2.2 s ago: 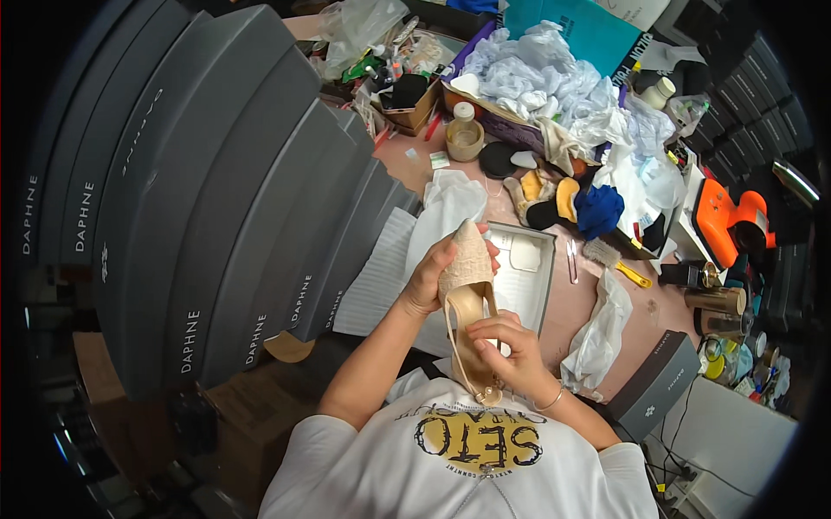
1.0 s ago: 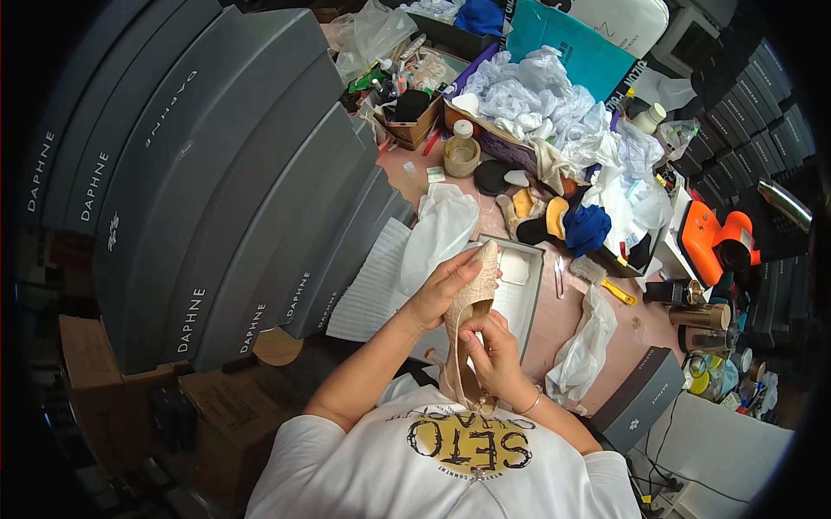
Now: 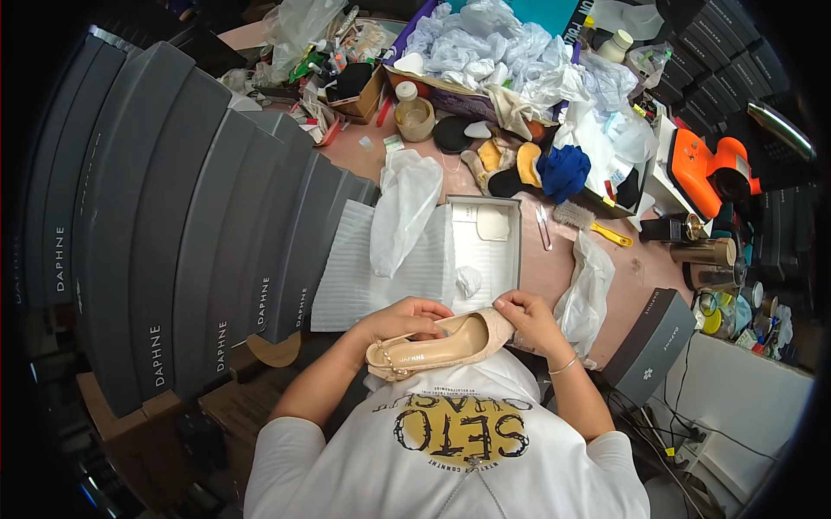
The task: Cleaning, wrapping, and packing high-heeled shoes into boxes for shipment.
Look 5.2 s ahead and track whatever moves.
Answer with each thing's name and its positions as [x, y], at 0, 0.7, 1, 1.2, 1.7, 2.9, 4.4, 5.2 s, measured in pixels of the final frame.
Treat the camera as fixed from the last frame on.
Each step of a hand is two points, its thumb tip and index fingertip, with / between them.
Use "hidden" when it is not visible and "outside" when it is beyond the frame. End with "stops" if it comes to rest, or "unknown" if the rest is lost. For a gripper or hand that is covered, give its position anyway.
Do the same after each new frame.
beige slingback high-heeled shoe: [441, 345] [452, 349] [459, 353] [453, 358] [454, 364] [457, 360] [429, 288] [442, 292]
pink thread snips: [543, 227] [543, 230] [538, 250] [501, 304] [474, 331] [475, 325] [535, 254] [535, 254]
white cardboard toe insert: [492, 223] [492, 223] [492, 223] [492, 223] [492, 223] [492, 223] [496, 218] [437, 255]
left hand: [441, 326]/[451, 320] [445, 332]/[454, 328] [450, 339]/[461, 329] [450, 338]/[463, 333] [453, 344]/[464, 342] [453, 345]/[466, 340] [385, 246]/[438, 245] [406, 263]/[450, 268]
right hand: [501, 299]/[497, 305] [543, 228]/[542, 215] [539, 248]/[529, 237] [507, 308]/[494, 287] [487, 339]/[479, 323] [490, 325]/[480, 312] [489, 229]/[486, 216] [437, 271]/[437, 261]

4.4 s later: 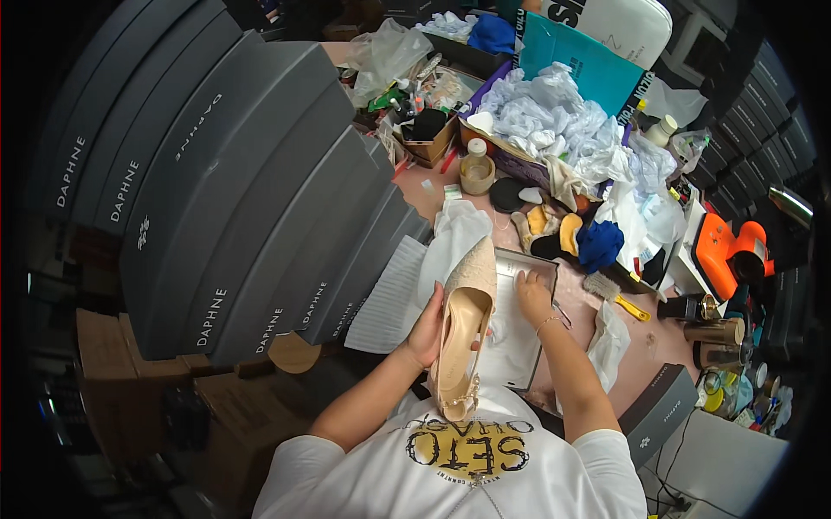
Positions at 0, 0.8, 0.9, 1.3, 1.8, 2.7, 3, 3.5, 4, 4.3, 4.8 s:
beige slingback high-heeled shoe: [465, 327] [474, 334] [465, 334] [458, 330] [488, 340] [475, 305] [478, 308] [477, 313] [472, 318] [476, 325] [474, 331]
white cardboard toe insert: [531, 278] [479, 298] [466, 312] [465, 304] hidden hidden hidden hidden hidden hidden hidden
crumpled white paper wad: [498, 328] [498, 328] [498, 328] [516, 316] [494, 312] [489, 274] [493, 277] [491, 280] [489, 286] [493, 293] [495, 300]
left hand: [434, 282]/[481, 291] [449, 301]/[486, 314] [438, 303]/[478, 317] [436, 293]/[484, 306] [457, 307]/[500, 327] [461, 266]/[512, 299] [464, 269]/[516, 300] [465, 280]/[511, 316] [472, 285]/[518, 314] [471, 289]/[520, 320] [473, 292]/[520, 332]
right hand: [522, 288]/[522, 275] [475, 314]/[477, 304] [489, 311]/[493, 303] [502, 328]/[514, 304] [491, 311]/[508, 285] [476, 397]/[483, 371] [468, 393]/[475, 379] [479, 388]/[482, 380] stops

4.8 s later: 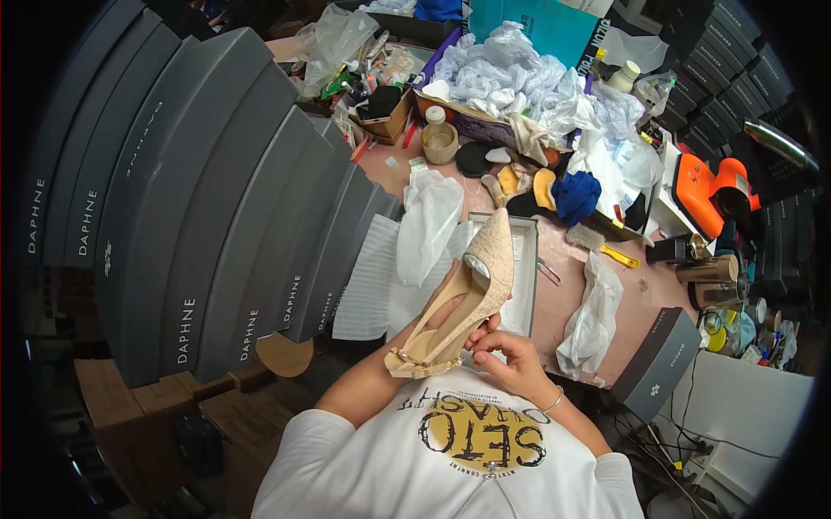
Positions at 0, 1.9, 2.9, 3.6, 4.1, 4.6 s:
beige slingback high-heeled shoe: [460, 301] [467, 278] [477, 266] [536, 302] [557, 304] [498, 281]
crumpled white paper wad: [476, 266] [476, 247] [477, 231] hidden hidden [490, 263]
left hand: [453, 261]/[508, 295] [439, 237]/[488, 259] [431, 235]/[459, 236] [463, 245]/[480, 236] [474, 243]/[492, 236] [456, 240]/[460, 228]
right hand: [476, 356]/[476, 353] [481, 348]/[480, 341] [502, 339]/[500, 300] [567, 323]/[544, 315] [582, 332]/[551, 320] [557, 338]/[568, 308]

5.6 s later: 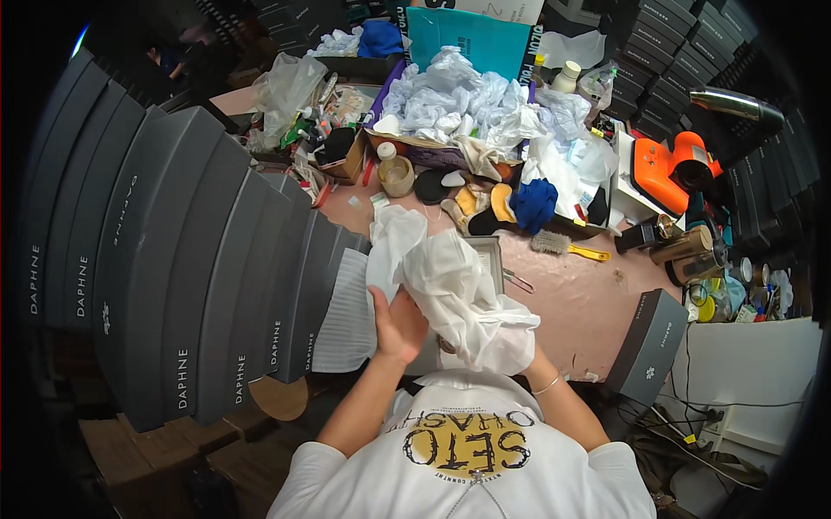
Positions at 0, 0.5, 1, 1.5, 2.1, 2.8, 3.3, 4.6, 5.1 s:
beige slingback high-heeled shoe: hidden hidden [517, 267] [430, 306] [406, 315] [460, 323] [445, 346] [439, 336] [425, 325]
white shoe wrapping bag: [467, 302] [483, 274] [364, 238] [379, 273] stops
crumpled white paper wad: hidden hidden [549, 277] [442, 282] [408, 292] [454, 297] [438, 316] [479, 259] [479, 259]
left hand: [396, 282]/[434, 269] [402, 235]/[421, 240] [390, 305]/[367, 306] [411, 261]/[449, 277] [373, 275]/[414, 281] [441, 278]/[470, 293] [415, 309]/[440, 311] [409, 315]/[443, 316] [383, 303]/[434, 308]
right hand: [475, 329]/[467, 312] [547, 271]/[525, 245] [549, 274]/[564, 259] [466, 283]/[472, 266] [471, 320]/[474, 317] [503, 346]/[505, 334] [453, 329]/[457, 314] [438, 325]/[435, 316] [501, 300]/[499, 282]

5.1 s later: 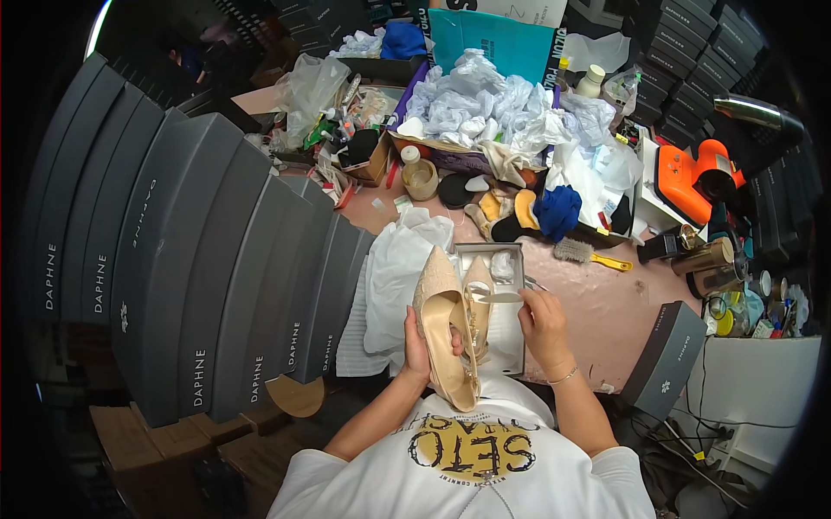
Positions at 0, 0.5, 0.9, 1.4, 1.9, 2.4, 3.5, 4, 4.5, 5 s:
beige slingback high-heeled shoe: [445, 330] [446, 339] [437, 353] [445, 340] [458, 334] [454, 338] [466, 333] [466, 325] [473, 298] [481, 308]
crumpled white paper wad: [503, 267] [503, 267] [503, 267] [503, 267] [503, 267] [496, 261] [464, 305] [466, 298] [472, 271] [477, 289]
white cardboard toe insert: [504, 298] [488, 307] [488, 307] [488, 304] [483, 313] [446, 322] hidden hidden hidden hidden
left hand: [405, 306]/[455, 313] [412, 312]/[444, 308] [408, 289]/[423, 286] [405, 290]/[433, 283] [422, 319]/[459, 317] [449, 335]/[460, 329] [457, 316]/[458, 301] [460, 332]/[453, 295] [463, 287]/[462, 275] [480, 338]/[474, 322]
right hand: [523, 308]/[521, 290] [418, 314]/[437, 312] [399, 332]/[414, 313] [479, 332]/[477, 311] [488, 328]/[481, 318] [488, 283]/[487, 277] [472, 322]/[470, 286] [471, 306]/[481, 279] [485, 358]/[483, 316] [487, 346]/[486, 329]

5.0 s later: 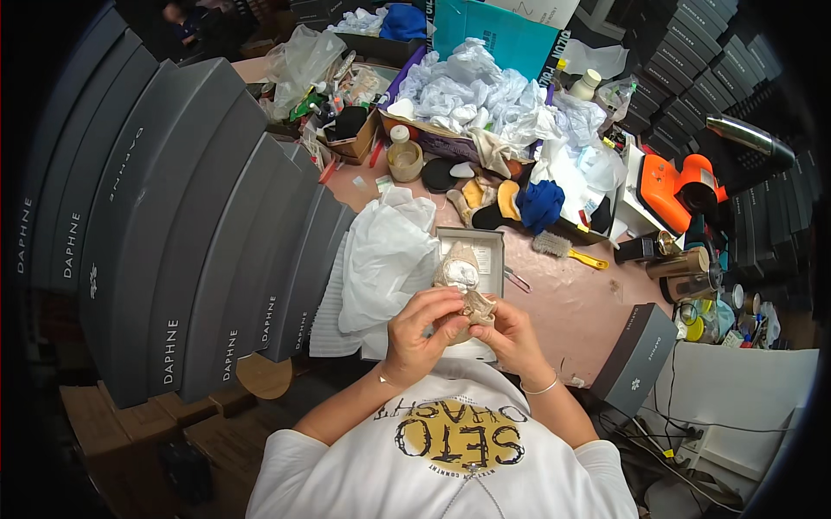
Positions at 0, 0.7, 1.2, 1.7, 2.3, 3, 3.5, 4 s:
beige slingback high-heeled shoe: [465, 292] [469, 294] [475, 326] [505, 312] [498, 320] [476, 311] [435, 288] [442, 298]
crumpled white paper wad: [461, 272] [469, 278] hidden hidden [476, 297] [454, 296] [419, 260] [427, 274]
left hand: [463, 321]/[458, 305] [463, 327]/[459, 319] [457, 304]/[457, 303] [458, 272]/[459, 265] [424, 275]/[453, 271] [400, 262]/[432, 237] [432, 283]/[456, 287] [440, 296]/[463, 288]
right hand: [468, 330]/[467, 313] [465, 333]/[467, 314] [472, 328]/[475, 316] [537, 290]/[536, 294] [594, 319]/[583, 323] [547, 357]/[527, 309] [517, 354]/[515, 323] [477, 349]/[477, 333]

